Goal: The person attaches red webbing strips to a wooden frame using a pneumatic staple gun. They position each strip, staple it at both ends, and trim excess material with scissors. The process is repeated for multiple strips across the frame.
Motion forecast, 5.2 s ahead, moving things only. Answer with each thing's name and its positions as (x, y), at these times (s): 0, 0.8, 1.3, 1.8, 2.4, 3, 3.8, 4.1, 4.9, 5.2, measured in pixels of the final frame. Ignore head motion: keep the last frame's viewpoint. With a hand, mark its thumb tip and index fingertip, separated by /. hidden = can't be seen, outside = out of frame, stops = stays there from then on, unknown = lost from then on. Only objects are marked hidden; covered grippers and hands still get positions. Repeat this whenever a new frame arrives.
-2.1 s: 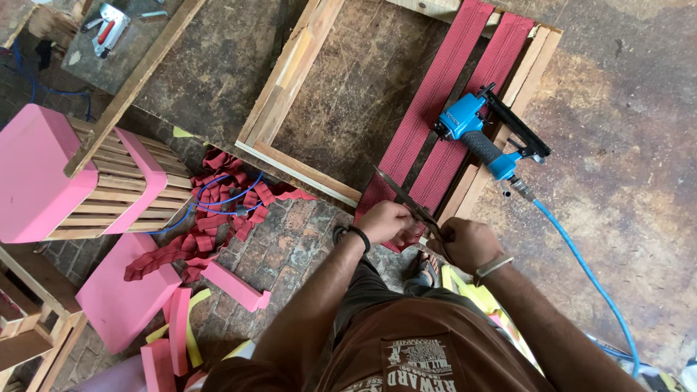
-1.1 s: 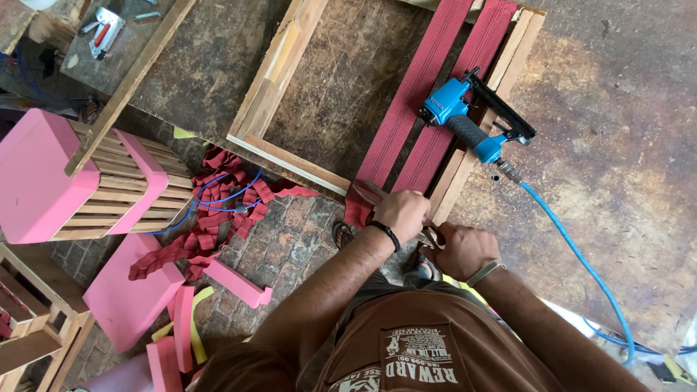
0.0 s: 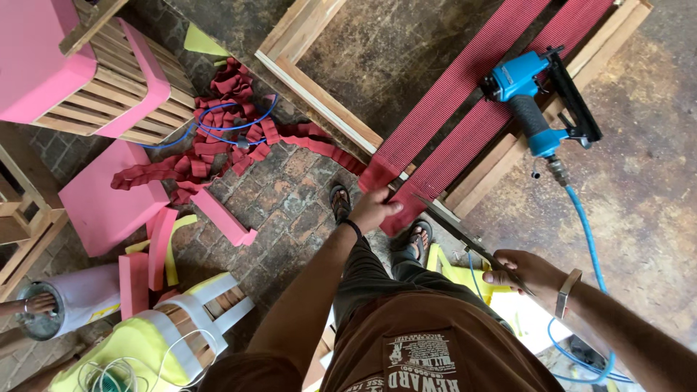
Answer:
large metal scissors: (470, 244) (442, 214) (439, 212) (457, 218) (471, 216) (439, 195) (416, 187) (407, 184) (392, 95) (332, 38)
long red webbing strip: (394, 218) (401, 219) (398, 220) (372, 203) (370, 208) (370, 206) (368, 206) (365, 204) (253, 55) (237, 1)
short red webbing piece: hidden hidden hidden hidden hidden hidden hidden hidden (212, 57) (197, 9)
left hand: (402, 203)/(397, 201) (402, 208)/(392, 200) (398, 213)/(392, 211) (382, 176)/(367, 163) (377, 177)/(369, 189) (376, 179)/(372, 184) (374, 181)/(366, 192) (372, 184)/(365, 191) outside outside
right hand: (486, 275)/(493, 278) (454, 252)/(466, 256) (444, 248)/(467, 252) (474, 257)/(484, 264) (489, 250)/(495, 251) (447, 228)/(459, 231) (421, 217)/(441, 220) (410, 215)/(420, 215) (364, 116)/(373, 130) (304, 45)/(325, 67)

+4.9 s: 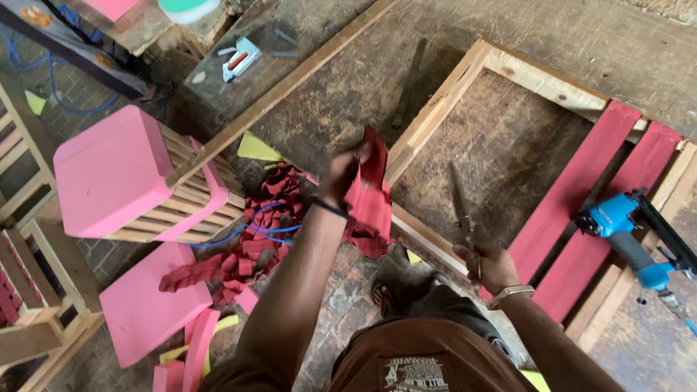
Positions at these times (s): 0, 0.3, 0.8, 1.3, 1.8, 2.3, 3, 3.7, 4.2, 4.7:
large metal scissors: (464, 218) (399, 151) (395, 118) (391, 83) stops
long red webbing strip: (370, 196) (360, 152) (357, 77) (434, 50) (445, 60) (448, 81) (474, 190) (412, 142) (457, 159) (512, 201)
long red webbing strip: hidden hidden hidden (350, 123) (350, 123) (353, 128) (341, 133) (346, 159) (374, 168) (380, 38)
short red webbing piece: (357, 212) (350, 177) (324, 114) (420, 4) (413, 25) stops
left hand: (366, 145)/(376, 143) (352, 75)/(360, 90) outside outside (422, 51)/(429, 33) (358, 120)/(363, 117) (349, 107)/(352, 94) (361, 138)/(383, 117) (380, 121)/(387, 114) outside
right hand: (457, 247)/(461, 258) (392, 175)/(408, 193) (384, 136)/(367, 124) (392, 119)/(390, 124) (417, 112)/(423, 110) (409, 142)/(423, 137) (484, 223)/(497, 219) (380, 138)/(383, 132) (441, 176)/(449, 165) (523, 219)/(515, 213)

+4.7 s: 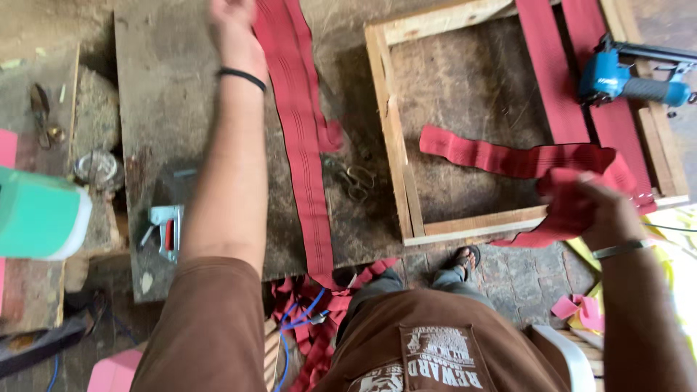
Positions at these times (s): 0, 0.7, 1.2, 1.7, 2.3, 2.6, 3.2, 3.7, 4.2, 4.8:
long red webbing strip: (550, 174) (488, 176) (517, 154) (528, 184) (543, 160) (555, 154) (496, 154) (511, 146) (493, 142) (482, 141)
long red webbing strip: (300, 142) (310, 175) (288, 177) stops
left hand: (264, 9)/outside (313, 107)/(301, 89) (500, 172)/(506, 126) (531, 201)/(526, 162) (539, 118)/(549, 113) (528, 131)/(556, 122) (452, 90)/(454, 87) (457, 80)/(441, 84) (476, 73)/(454, 70) (461, 69)/(454, 59)
right hand: (581, 184)/(561, 180) (516, 191)/(512, 173) (540, 184)/(533, 156) (549, 207)/(535, 169) (574, 209)/(558, 191) (552, 177)/(542, 165) (543, 222)/(533, 215) (521, 206)/(522, 194) (520, 187)/(527, 189) (517, 54)/(521, 48)

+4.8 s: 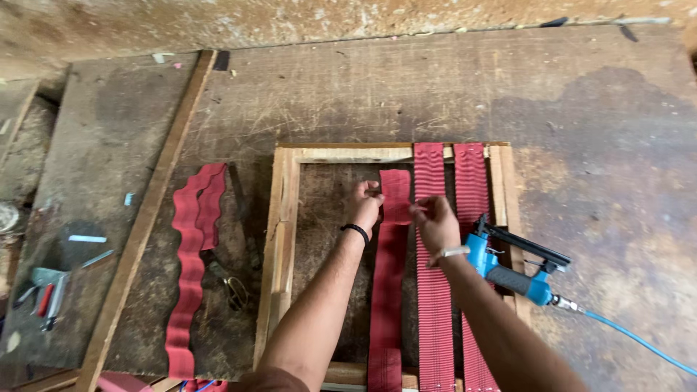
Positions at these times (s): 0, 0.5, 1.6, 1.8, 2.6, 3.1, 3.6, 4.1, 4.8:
blue pneumatic staple gun: (510, 267) (510, 267) (510, 267) (508, 260) (423, 148) (416, 152) (412, 152) (402, 154) (427, 163)
long red webbing strip: (389, 272) (386, 269) (392, 244) (396, 248) (397, 243) (401, 243) (401, 241) (404, 248) (404, 248)
left hand: (380, 199)/(376, 188) (389, 184)/(387, 165) (390, 142)/(386, 141) (392, 144)/(388, 144) (390, 144)/(389, 142) (390, 145)/(391, 142) (381, 148)/(376, 115) (358, 145)/(359, 112) (360, 142)/(362, 111)
right hand: (414, 211)/(421, 204) (401, 182)/(401, 166) (462, 235)/(475, 228) (473, 290)/(505, 243) (411, 153)/(415, 158) (404, 158)/(407, 162) (399, 158)/(401, 162) (388, 157)/(390, 161) (409, 164)/(414, 171)

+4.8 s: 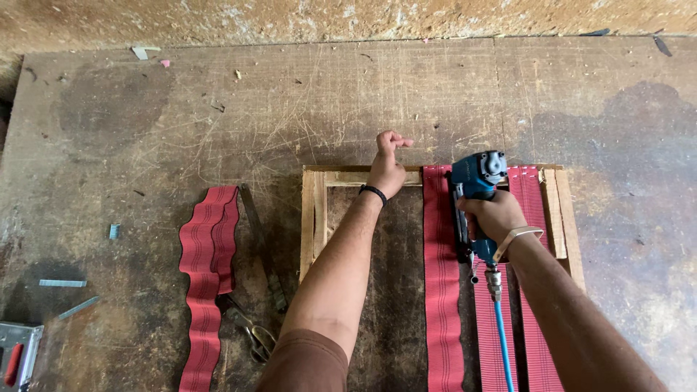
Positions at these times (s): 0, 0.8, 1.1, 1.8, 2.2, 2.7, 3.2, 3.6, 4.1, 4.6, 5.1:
blue pneumatic staple gun: (477, 200) (504, 217) (541, 269) (537, 302) (537, 302) (537, 302) (537, 302) (537, 302) (563, 302) outside outside
long red webbing strip: (442, 278) (442, 278) (442, 278) (459, 322) (452, 353) (449, 351) (441, 334) (438, 308) (447, 289) (455, 303) (465, 318)
left hand: (392, 167)/(397, 134) (394, 165)/(399, 137) (422, 234)/(407, 217) (478, 362)/(493, 367) outside outside outside outside outside outside outside
right hand: (460, 203)/(465, 211) (489, 220)/(494, 215) (521, 293)/(536, 259) outside/(496, 381) outside outside/(491, 390) outside/(492, 387) outside (534, 351)/(576, 303) outside outside

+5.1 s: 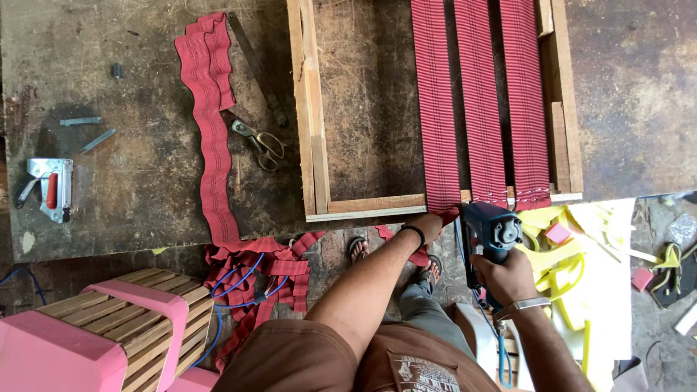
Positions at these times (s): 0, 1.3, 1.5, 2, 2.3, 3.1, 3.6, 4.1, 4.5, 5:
blue pneumatic staple gun: (489, 245) (471, 225) (491, 221) (502, 224) (518, 197) (509, 92) stops
long red webbing strip: (436, 109) (441, 111) (440, 108) (440, 111) (426, 103) (398, 110) (415, 95) stops
long red webbing strip: (212, 139) (212, 139) (212, 139) (212, 139) (212, 139) (212, 139) (212, 139) (212, 139) (203, 161) (280, 161)
left hand: (443, 229)/(440, 235) (449, 221)/(447, 232) (447, 218)/(447, 229) (449, 216)/(447, 228) (444, 209)/(444, 231) (403, 232)/(396, 235) (321, 210)/(325, 211) (260, 155)/(251, 157) (221, 172)/(176, 173) (303, 202)/(296, 188)
right hand: (474, 259)/(477, 262) (461, 242)/(468, 245) (474, 235)/(481, 245) (483, 234)/(488, 243) (510, 214)/(523, 184) (464, 157)/(446, 129) (419, 177)/(408, 140) (406, 171)/(406, 135) (399, 174)/(400, 136) (314, 161)/(311, 167)

